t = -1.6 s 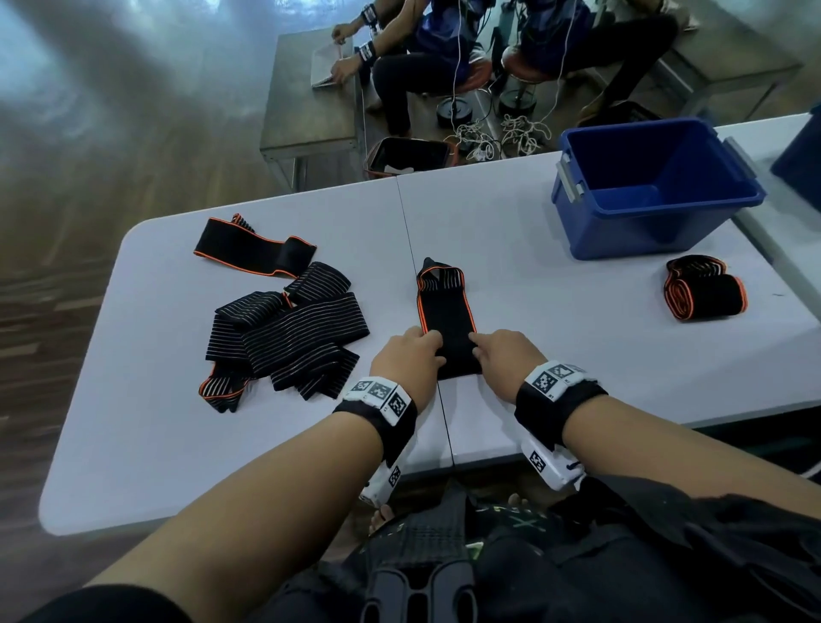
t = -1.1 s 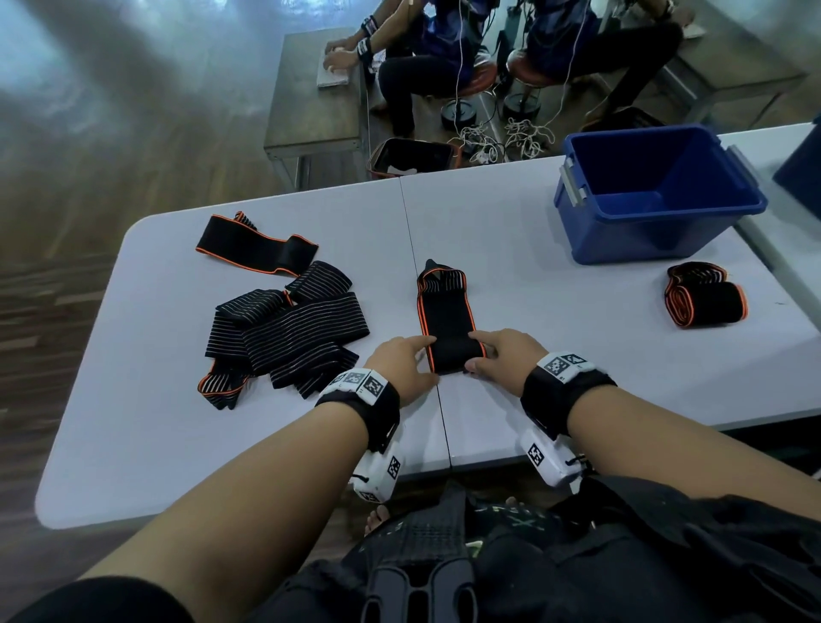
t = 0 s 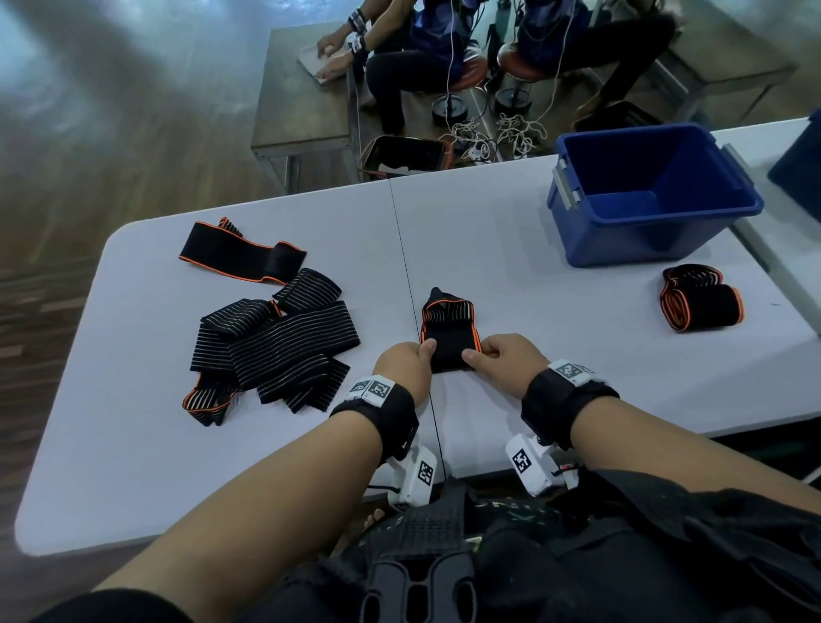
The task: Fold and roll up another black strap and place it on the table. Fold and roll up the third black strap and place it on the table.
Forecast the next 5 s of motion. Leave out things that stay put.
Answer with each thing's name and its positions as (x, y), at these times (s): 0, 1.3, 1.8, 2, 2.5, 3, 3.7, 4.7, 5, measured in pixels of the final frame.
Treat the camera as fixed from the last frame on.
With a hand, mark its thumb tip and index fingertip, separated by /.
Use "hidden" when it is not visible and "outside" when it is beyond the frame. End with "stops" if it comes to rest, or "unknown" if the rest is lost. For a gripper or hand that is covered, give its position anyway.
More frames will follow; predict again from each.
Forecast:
black strap with orange edges: (449, 337) (600, 312) (614, 308) (614, 308) (614, 308) hidden hidden hidden hidden
black strap with orange edges: (240, 254) (240, 254) (240, 254) (240, 254) (240, 254) (240, 254) (229, 254) (318, 255) (413, 305)
black strap with orange edges: (210, 396) (210, 396) (210, 396) (210, 396) (210, 396) (203, 386) (167, 360) (191, 317) (257, 294)
left hand: (428, 336)/(423, 369) (603, 324)/(591, 315) (541, 331)/(532, 322) (437, 343)/(431, 333) (200, 431)/(192, 417) (199, 406)/(191, 407) (105, 381)/(106, 379) (132, 247)/(135, 240) (208, 198)/(212, 196)
right hand: (466, 350)/(486, 372) (651, 333)/(658, 317) (595, 324)/(591, 315) (498, 343)/(500, 336) (368, 379)/(367, 378) (313, 348)/(315, 349) (256, 279)/(270, 266) (348, 246)/(344, 235) (460, 294)/(463, 286)

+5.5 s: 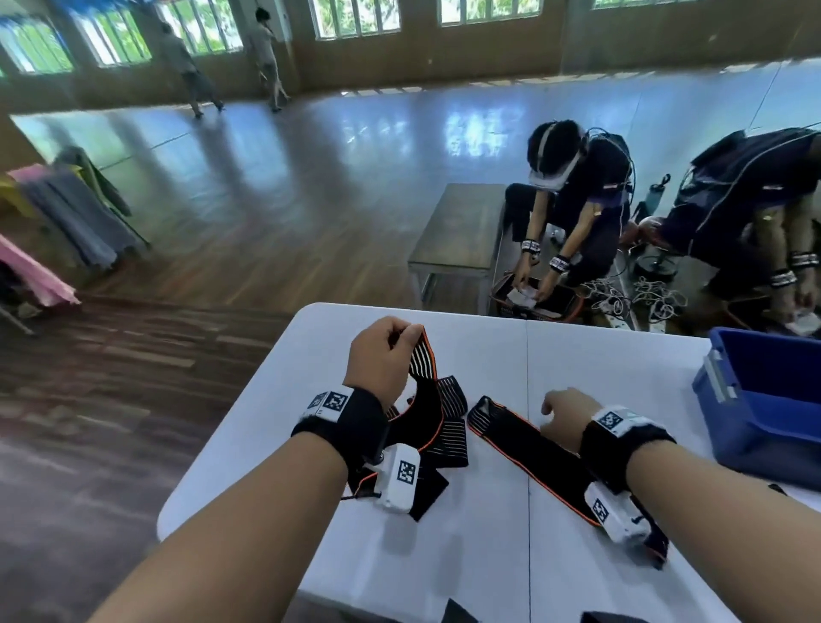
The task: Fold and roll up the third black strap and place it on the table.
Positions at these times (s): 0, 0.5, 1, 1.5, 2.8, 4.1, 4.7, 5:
black strap with orange edges: (558, 473) (507, 450) (561, 438) (615, 370) (622, 396) (591, 390) (584, 378) (567, 371)
black strap with orange edges: (421, 411) (381, 440) (434, 400) (480, 363) (548, 362) (553, 377) (560, 373) (559, 371)
left hand: (415, 325)/(416, 339) (383, 366)/(378, 390) (450, 330)/(454, 327) (528, 268)/(533, 277) (613, 304)/(604, 256) (573, 262)/(570, 260) (570, 246)/(564, 253) (563, 226)/(555, 239)
right hand: (540, 429)/(546, 414) (470, 422)/(486, 422) (528, 329)/(543, 341) (608, 281)/(616, 291) (649, 267)/(652, 242) (628, 252)/(624, 234) (603, 240)/(614, 236) (576, 305)/(615, 257)

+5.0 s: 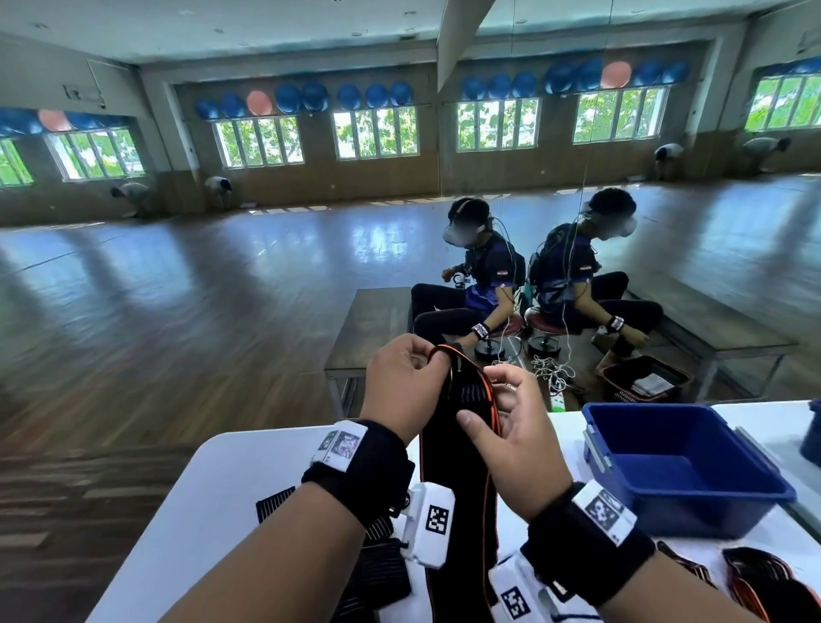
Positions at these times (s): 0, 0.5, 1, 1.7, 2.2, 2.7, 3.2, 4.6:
black strap with orange edges: (464, 482) (472, 459) (477, 493) outside (490, 614) (494, 612) (493, 615) (502, 599)
black strap with orange edges: (459, 482) (469, 459) (477, 493) outside (490, 614) (494, 612) (493, 615) (502, 599)
left hand: (442, 350)/(438, 362) (454, 421)/(448, 403) (451, 429)/(460, 387) (449, 533)/(460, 503) (463, 535)/(464, 514) outside outside outside
right hand: (462, 418)/(482, 375) (487, 406)/(480, 386) (487, 473)/(481, 458) outside outside outside outside outside

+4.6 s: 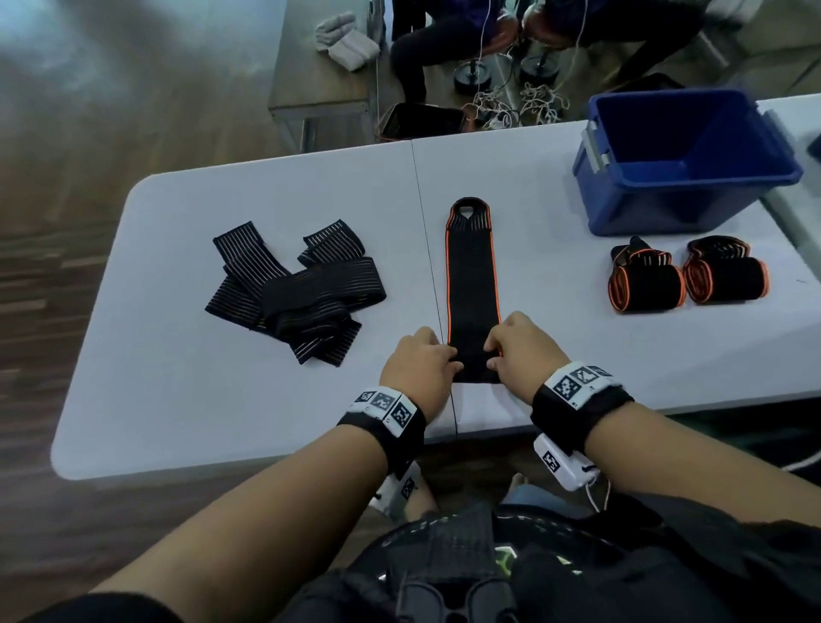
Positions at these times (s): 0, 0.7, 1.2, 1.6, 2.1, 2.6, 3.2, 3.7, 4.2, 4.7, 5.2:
black strap with orange edges: (472, 293) (468, 300) (469, 293) (476, 304) (479, 303) (474, 303) (477, 297) (478, 311) (479, 308) (482, 302) (498, 310)
black strap with orange edges: (472, 293) (468, 300) (469, 293) (476, 304) (479, 303) (474, 303) (477, 297) (478, 311) (479, 308) (482, 302) (498, 310)
left hand: (458, 358)/(452, 354) (465, 393)/(462, 359) (462, 354)/(465, 352) (460, 350)/(461, 364) (456, 350)/(461, 359) (454, 356)/(463, 338) (467, 334)/(460, 360) (469, 336)/(453, 329) (458, 350)/(459, 318) (452, 317)/(456, 334) (465, 310)/(467, 309)
right hand: (495, 357)/(491, 351) (508, 383)/(491, 348) (501, 353)/(493, 341) (500, 338)/(513, 362) (504, 344)/(515, 357) (522, 354)/(504, 342) (505, 329)/(519, 351) (498, 330)/(519, 335) (492, 348)/(495, 312) (496, 302)/(509, 330) (508, 302)/(524, 321)

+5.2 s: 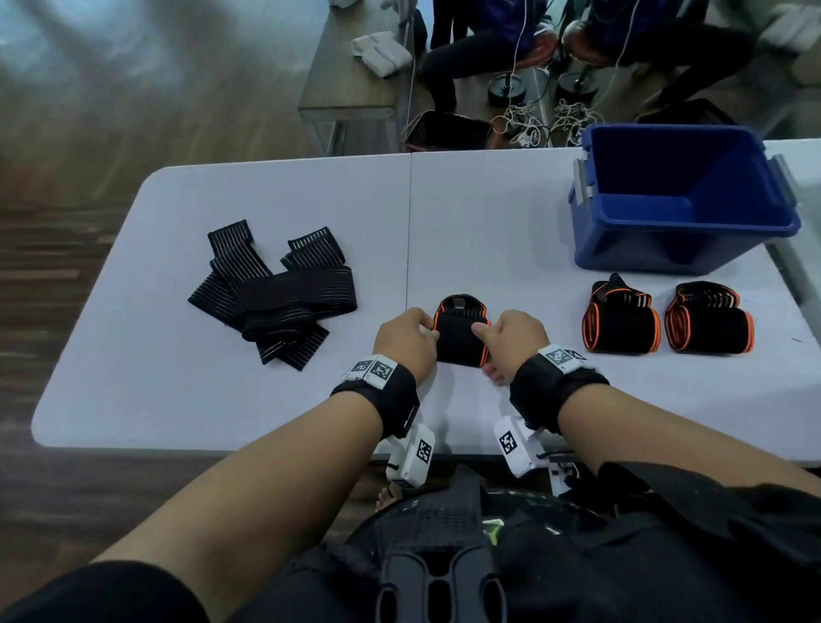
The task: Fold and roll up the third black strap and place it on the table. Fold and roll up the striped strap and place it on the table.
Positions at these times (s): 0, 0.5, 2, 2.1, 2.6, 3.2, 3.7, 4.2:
black strap with orange edges: (462, 334) (540, 316) stops
black strap with orange edges: (462, 334) (540, 316) stops
black striped strap: (296, 293) (296, 293) (317, 264) (338, 262) (362, 292) (386, 298) (411, 310) (406, 320)
left hand: (430, 329)/(432, 328) (523, 326)/(516, 316) (298, 287)/(296, 286) (312, 284)/(308, 283) (311, 282)/(308, 284) (350, 299)/(339, 282) (334, 266)/(331, 269) (306, 251)/(304, 246)
right hand: (474, 326)/(489, 348) (568, 352)/(568, 333) (317, 331)/(337, 304) (315, 318)/(340, 291) (374, 289)/(366, 285) (395, 270)/(389, 270) (392, 295)/(417, 283) (399, 324)/(385, 279)

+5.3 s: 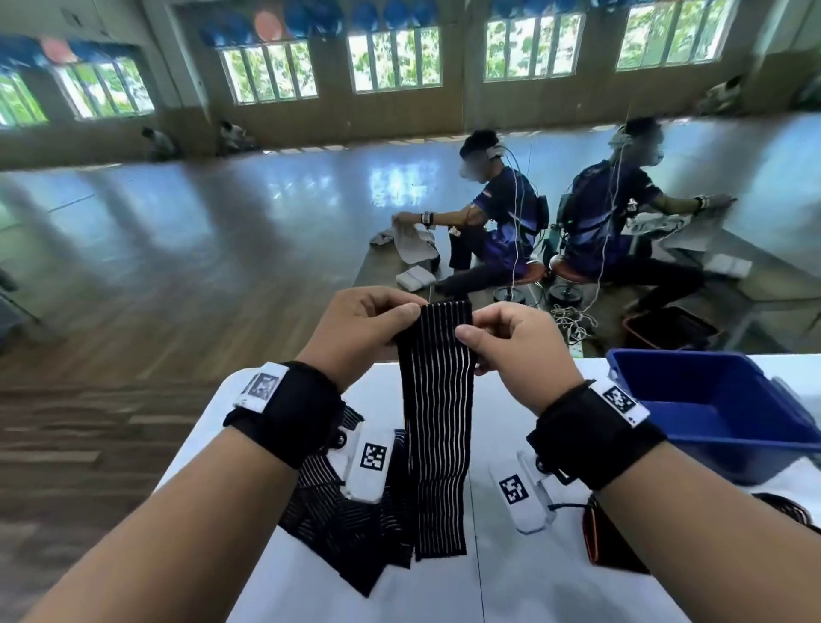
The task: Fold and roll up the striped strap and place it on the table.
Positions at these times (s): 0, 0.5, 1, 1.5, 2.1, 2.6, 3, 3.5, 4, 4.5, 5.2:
black striped strap: (439, 424) (500, 399) (537, 388) (547, 395) (519, 472) (508, 515) (494, 504) (494, 503) (497, 506) (499, 513) (501, 522)
black striped strap: hidden hidden hidden hidden (436, 497) (436, 497) (436, 497) (384, 468) stops
left hand: (410, 312)/(425, 311) (472, 297)/(485, 293) (534, 315)/(546, 289) (521, 323)/(534, 288) (486, 367)/(495, 342) (471, 412)/(473, 397) (467, 407)/(463, 397) (442, 517)/(439, 487) outside outside outside
right hand: (461, 331)/(467, 330) (506, 346)/(520, 315) (547, 317)/(562, 297) (545, 399)/(562, 382) outside/(547, 588) outside/(553, 610) (519, 607)/(524, 596) (523, 622)/(520, 598) outside/(526, 622) outside outside/(536, 609)

